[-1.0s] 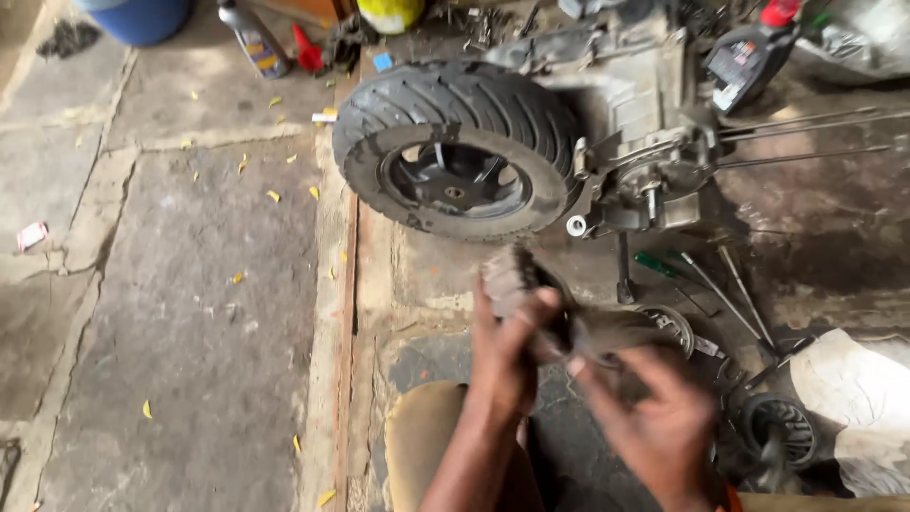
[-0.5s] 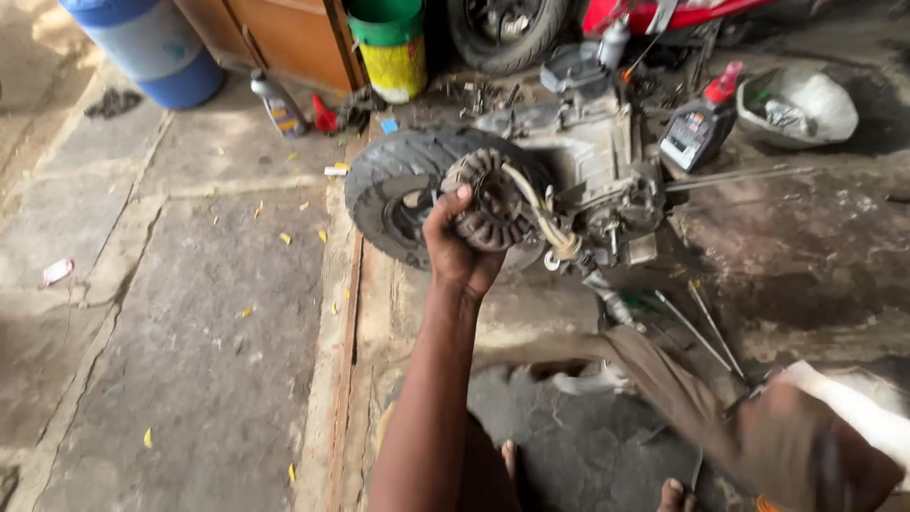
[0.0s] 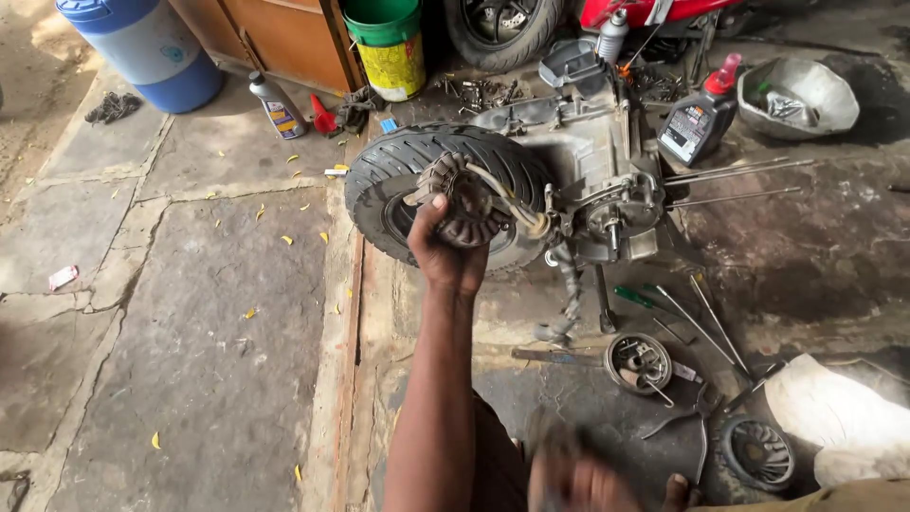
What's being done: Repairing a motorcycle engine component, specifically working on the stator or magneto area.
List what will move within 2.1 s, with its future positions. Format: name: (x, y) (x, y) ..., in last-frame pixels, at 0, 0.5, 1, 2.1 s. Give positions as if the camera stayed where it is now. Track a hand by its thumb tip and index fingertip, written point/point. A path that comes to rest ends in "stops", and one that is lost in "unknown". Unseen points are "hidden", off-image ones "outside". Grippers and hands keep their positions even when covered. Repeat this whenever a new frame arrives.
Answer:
stator coil with wiring harness: (461, 202) (521, 228) stops
dirty brown rag: (557, 462) (542, 301) (551, 282) (536, 287)
left hand: (440, 199)/(452, 154) (492, 227)/(526, 166) (491, 221)/(527, 170) (517, 227)/(521, 182)
right hand: (612, 387)/(590, 373) (551, 254)/(547, 211) (545, 302)/(536, 261) (544, 295)/(556, 303)

